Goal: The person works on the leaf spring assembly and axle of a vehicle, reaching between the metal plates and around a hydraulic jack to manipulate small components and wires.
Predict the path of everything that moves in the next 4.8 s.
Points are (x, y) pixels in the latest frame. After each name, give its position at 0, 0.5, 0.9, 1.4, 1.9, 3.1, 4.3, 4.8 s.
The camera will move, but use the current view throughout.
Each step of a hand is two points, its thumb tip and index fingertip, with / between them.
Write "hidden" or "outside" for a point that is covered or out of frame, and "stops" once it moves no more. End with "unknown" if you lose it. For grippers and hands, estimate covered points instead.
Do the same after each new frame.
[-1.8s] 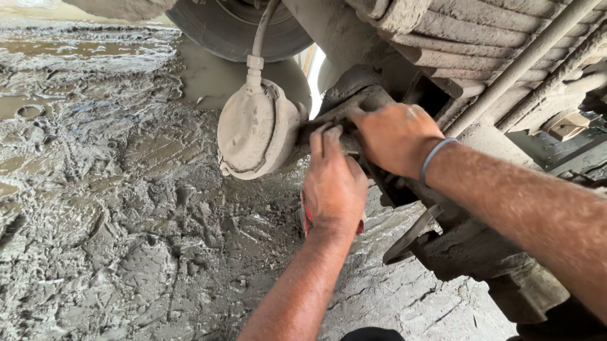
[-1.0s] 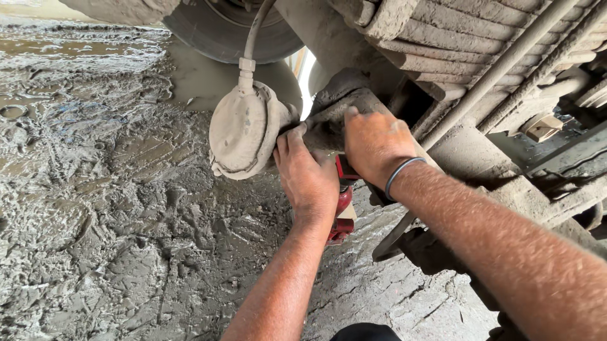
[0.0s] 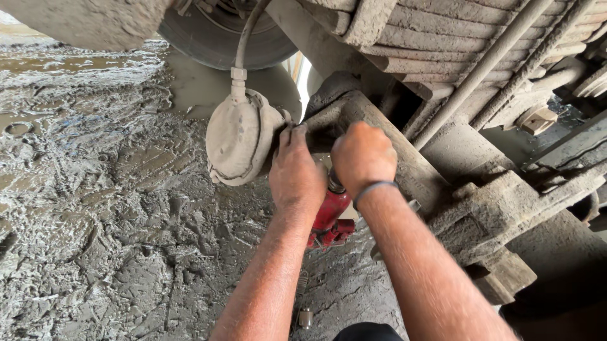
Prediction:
thin flat metal scraper blade: (337, 129) (336, 116) (336, 107) hidden hidden (343, 105) hidden (320, 158)
left hand: (312, 160)/(302, 127) (305, 150)/(298, 129) (324, 163)/(305, 138) (327, 164)/(308, 139) (330, 163)/(311, 138) (328, 164)/(309, 140) (308, 151)/(302, 131) (296, 144)/(290, 119)
right hand: (341, 137)/(350, 146) (335, 135)/(339, 136) (363, 105)/(360, 106) (363, 109)/(361, 104) (353, 123)/(351, 117) (359, 108)/(366, 109) (339, 156)/(347, 148) (316, 158)/(320, 151)

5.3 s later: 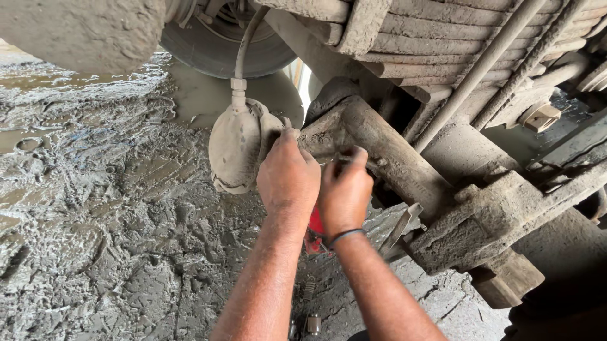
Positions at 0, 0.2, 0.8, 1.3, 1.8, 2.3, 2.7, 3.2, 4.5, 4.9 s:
thin flat metal scraper blade: (334, 159) (320, 161) (316, 161) (336, 158) (327, 158) (325, 159) (342, 159) (356, 163) (328, 156) hidden
left hand: (298, 148)/(291, 129) (298, 148)/(289, 127) (290, 143)/(287, 131) (291, 143)/(289, 129) (295, 148)/(288, 132) (297, 149)/(290, 136) (300, 149)/(293, 135) (299, 148)/(294, 138) (300, 151)/(300, 145) (300, 149)/(298, 142)
right hand: (327, 161)/(336, 153) (299, 168)/(312, 150) (310, 165)/(315, 148) (336, 176)/(340, 174) (331, 169)/(325, 171) (324, 168)/(321, 168) (348, 172)/(337, 174) (355, 172)/(352, 178) (322, 165)/(323, 154) (313, 182)/(311, 166)

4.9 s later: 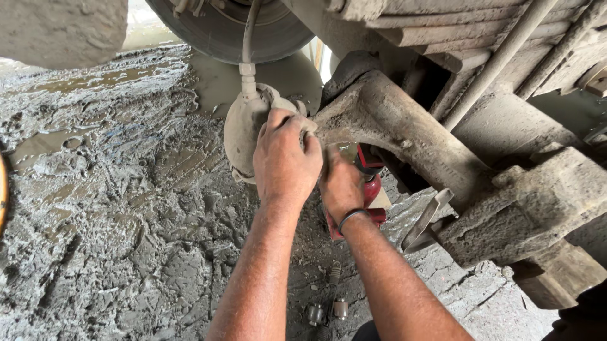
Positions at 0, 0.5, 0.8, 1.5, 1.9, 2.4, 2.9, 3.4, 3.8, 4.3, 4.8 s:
thin flat metal scraper blade: hidden hidden hidden (321, 154) hidden hidden hidden (306, 169) hidden hidden hidden
left hand: (309, 138)/(306, 130) (305, 130)/(306, 125) (304, 129)/(305, 124) (306, 132)/(307, 127) (307, 133)/(307, 127) (307, 132)/(306, 128) (305, 131)/(305, 126) (306, 125)/(303, 122) (304, 136)/(307, 126) (297, 138)/(303, 128) (298, 134)/(305, 126)
right hand: (329, 170)/(327, 153) (331, 167)/(329, 155) (332, 165)/(329, 155) (327, 169)/(325, 159) (333, 168)/(324, 160) (329, 179)/(319, 162) (320, 176)/(313, 166) (317, 175)/(314, 167) (318, 173)/(314, 164) (323, 170)/(318, 160) (325, 166)/(321, 157)

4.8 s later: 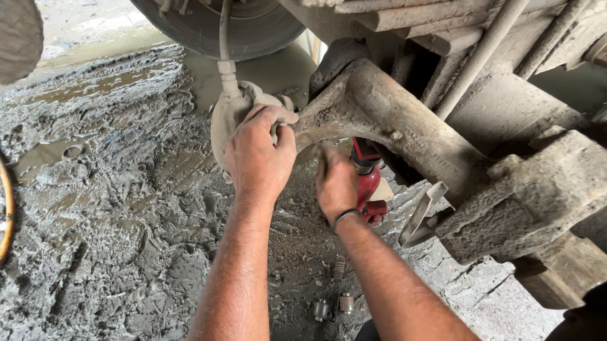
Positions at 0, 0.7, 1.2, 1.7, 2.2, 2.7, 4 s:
right hand: (320, 160)/(314, 151) (307, 167)/(305, 160) (321, 153)/(314, 156) (320, 158)/(314, 162) (305, 175)/(302, 176) (325, 147)/(322, 150) (332, 145)/(327, 150)

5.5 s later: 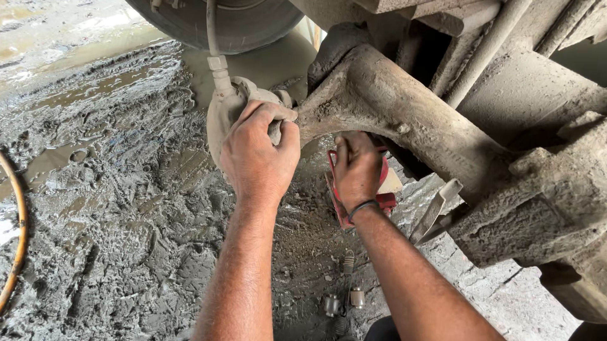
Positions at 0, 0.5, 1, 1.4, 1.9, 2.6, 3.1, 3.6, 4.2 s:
right hand: (338, 141)/(337, 142) (323, 153)/(321, 146) (326, 143)/(325, 142) (305, 170)/(300, 163) (300, 167)/(297, 161) (300, 158)/(304, 153) (303, 170)/(301, 164) (299, 179)/(294, 169) (295, 174)/(293, 168)

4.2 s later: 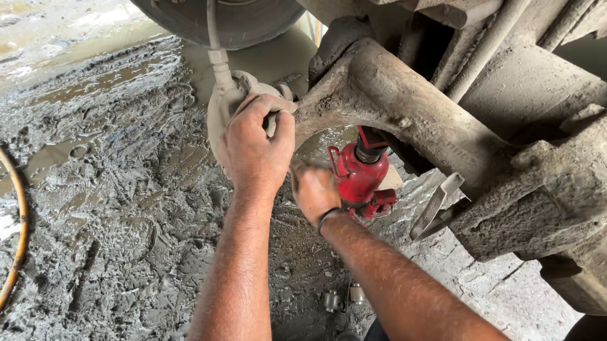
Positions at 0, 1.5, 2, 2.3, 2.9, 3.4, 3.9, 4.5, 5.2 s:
thin flat metal scraper blade: hidden (307, 149) (331, 134) (346, 126) (317, 143) (313, 156) (320, 151) (352, 167) (345, 156)
right hand: (294, 169)/(293, 163) (321, 161)/(317, 152) (328, 145)/(329, 137) (341, 137)/(341, 138) (331, 139)/(320, 145) (333, 136)/(329, 134) (350, 126)/(338, 133) (387, 144)/(374, 134) (380, 136)/(361, 140)

